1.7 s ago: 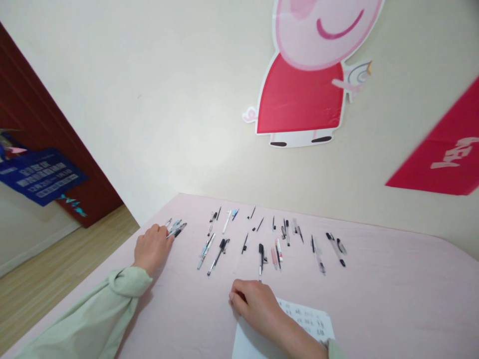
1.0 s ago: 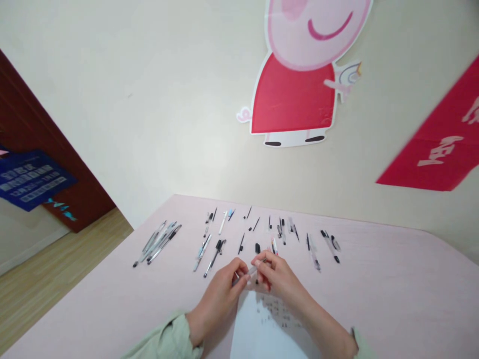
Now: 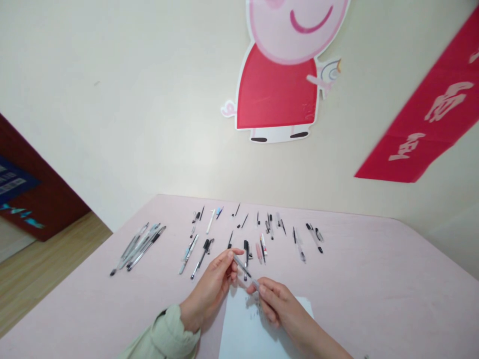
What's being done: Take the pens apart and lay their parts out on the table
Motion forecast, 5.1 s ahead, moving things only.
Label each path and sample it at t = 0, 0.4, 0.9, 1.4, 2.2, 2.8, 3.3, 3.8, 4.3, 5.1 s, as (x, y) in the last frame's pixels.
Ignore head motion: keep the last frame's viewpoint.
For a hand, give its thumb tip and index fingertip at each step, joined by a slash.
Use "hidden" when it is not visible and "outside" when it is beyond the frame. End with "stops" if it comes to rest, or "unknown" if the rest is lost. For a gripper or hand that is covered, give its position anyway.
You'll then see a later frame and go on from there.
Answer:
frosted translucent pen barrel: (244, 268) (242, 267) (242, 268) (243, 269) (243, 263) (241, 266) (242, 262) (240, 264) (240, 265) (232, 260)
left hand: (233, 252)/(242, 253) (234, 252)/(242, 253) (242, 258)/(241, 268) (232, 252)/(240, 253) (231, 251)/(238, 249) (229, 251)/(231, 258) (230, 251)/(237, 251) (229, 252)/(227, 264) (231, 253)/(230, 263) (224, 248)/(227, 257)
right hand: (258, 282)/(248, 295) (256, 287)/(255, 298) (255, 286)/(252, 297) (257, 283)/(249, 293) (261, 278)/(256, 290) (258, 283)/(256, 288) (260, 279)/(257, 289) (259, 281)/(258, 283) stops

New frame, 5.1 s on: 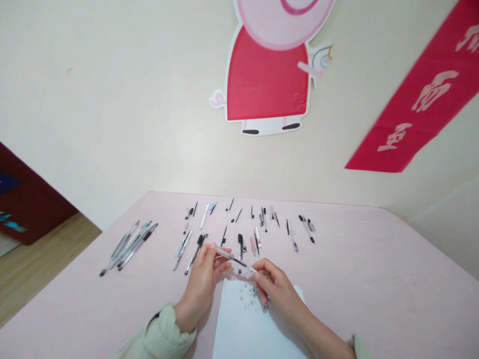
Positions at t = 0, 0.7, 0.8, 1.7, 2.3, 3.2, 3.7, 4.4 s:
frosted translucent pen barrel: (225, 254) (206, 243) (205, 244) (219, 259) (208, 250) hidden hidden hidden
thin black ink refill: (239, 262) (224, 250) (223, 247) (255, 256) (252, 260) (285, 250) hidden hidden
clear pen grip section: (254, 270) (251, 262) (254, 260) (270, 246) (268, 250) (295, 241) (290, 246) (287, 241)
left hand: (217, 243)/(221, 251) (204, 237)/(206, 239) (202, 237)/(203, 238) (217, 251)/(219, 253) (228, 250)/(227, 250) (273, 253)/(272, 250) (280, 250)/(277, 244) (277, 243)/(278, 241)
right hand: (253, 270)/(253, 276) (257, 266)/(257, 271) (260, 263)/(260, 269) (275, 254)/(270, 258) (272, 256)/(267, 260) (292, 251)/(292, 255) (293, 250)/(293, 255) (294, 247)/(291, 252)

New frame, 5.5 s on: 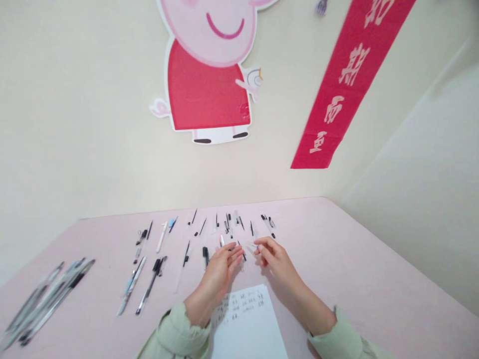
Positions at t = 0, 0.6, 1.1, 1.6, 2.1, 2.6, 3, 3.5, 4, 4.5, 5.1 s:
clear pen grip section: (253, 247) hidden hidden hidden hidden (247, 255) stops
clear pen with black grip: (61, 300) (61, 300) (61, 300) (61, 300) (61, 300) (61, 300) (61, 300) (140, 298) (219, 296) (226, 319) (225, 307)
clear pen cap with black clip: hidden hidden hidden hidden hidden hidden hidden hidden (225, 266) (252, 253) (273, 243)
left hand: (233, 254)/(235, 245) (245, 261)/(249, 258) (236, 253)/(236, 256) (237, 261)/(245, 258) (235, 269)/(242, 265) (231, 275)/(236, 267) (115, 282)/(119, 279) (81, 282)/(76, 288) (226, 278)/(223, 286) (231, 273)/(240, 284) (229, 277)/(236, 292)
right hand: (260, 245)/(255, 244) (251, 263)/(245, 265) (252, 258)/(253, 262) (257, 260)/(253, 262) (257, 261)/(252, 260) (259, 259)/(255, 260) (257, 259)/(254, 256) (256, 259)/(253, 257) (234, 263)/(225, 271) (230, 264)/(222, 281) (269, 241)/(267, 243)

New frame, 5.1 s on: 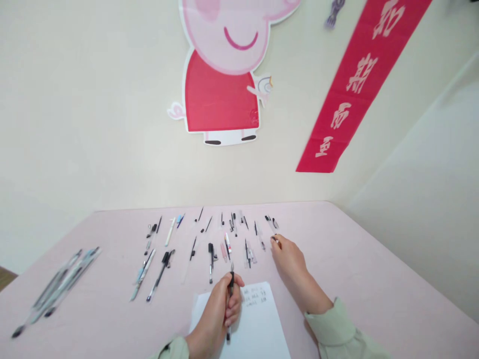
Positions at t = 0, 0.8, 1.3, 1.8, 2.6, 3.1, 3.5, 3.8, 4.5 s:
clear pen with black grip: (230, 299) (231, 290) (230, 285) (232, 280) (234, 277) (236, 280) (236, 280) (239, 282) (239, 288)
clear pen cap with black clip: (276, 241) (269, 250) stops
thin black ink refill: hidden hidden hidden hidden hidden hidden (246, 253) (252, 251) (275, 248)
left hand: (234, 270)/(241, 285) (237, 270)/(237, 287) (234, 264)/(240, 279) (237, 266)/(239, 281) (236, 269)/(242, 280) (239, 270)/(245, 280) (241, 272)/(244, 281) (244, 274)/(247, 285) (247, 279)/(245, 284)
right hand: (272, 240)/(270, 242) (233, 260)/(239, 267) (240, 253)/(234, 258) (240, 252)/(234, 255) (260, 235)/(254, 237) (278, 245)/(275, 250) (248, 254)/(247, 259) (258, 237)/(257, 241) (281, 235)/(277, 236)

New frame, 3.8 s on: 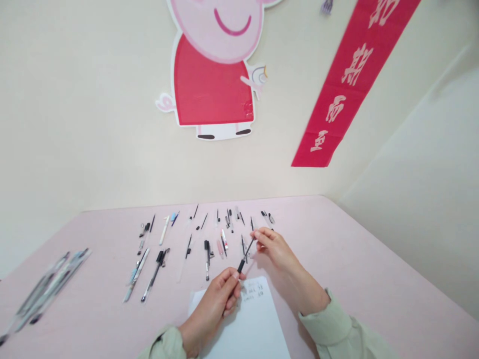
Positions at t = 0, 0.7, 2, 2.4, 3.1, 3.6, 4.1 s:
clear pen with black grip: (236, 279) (236, 284) (277, 253) (273, 243) (275, 256) stops
thin black ink refill: (249, 248) (271, 244) (267, 248) stops
left hand: (241, 271)/(244, 281) (244, 275)/(242, 281) (241, 273)/(247, 281) (241, 273)/(247, 282) (236, 270)/(236, 270) (227, 272)/(232, 272) (226, 273)/(232, 276)
right hand: (254, 233)/(253, 237) (277, 230)/(274, 231) (267, 245)/(272, 236) (268, 242)/(272, 236) (245, 239)/(252, 251) (233, 242)/(238, 254) (232, 243)/(237, 256)

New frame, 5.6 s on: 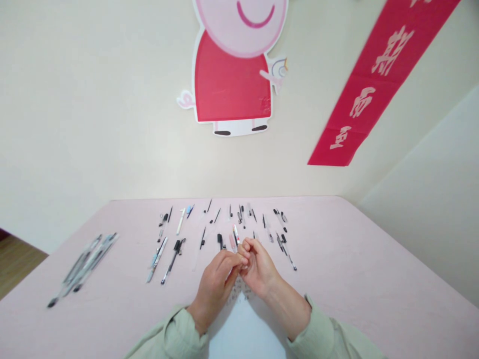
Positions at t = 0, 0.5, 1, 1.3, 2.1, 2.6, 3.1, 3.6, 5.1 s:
slim gray pen with black end: (94, 263) (94, 263) (94, 263) (116, 260) (173, 251) (237, 273) (241, 279) (233, 274) (209, 235)
clear pen cap: hidden hidden hidden hidden hidden hidden hidden (242, 248) (232, 241)
left hand: (238, 267)/(245, 266) (209, 208)/(210, 209) (173, 220)/(174, 221) (121, 248)/(120, 250) (181, 250)/(175, 255) (244, 246)/(242, 262) (243, 252)/(251, 265) (239, 249)/(243, 260) (222, 234)/(223, 239)
right hand: (245, 238)/(249, 250) (238, 243)/(241, 254) (226, 258)/(228, 272) (220, 261)/(222, 276) (220, 259)/(218, 269) (241, 238)/(230, 251) (248, 234)/(237, 251) (241, 239)/(241, 239) (235, 241)/(234, 253)

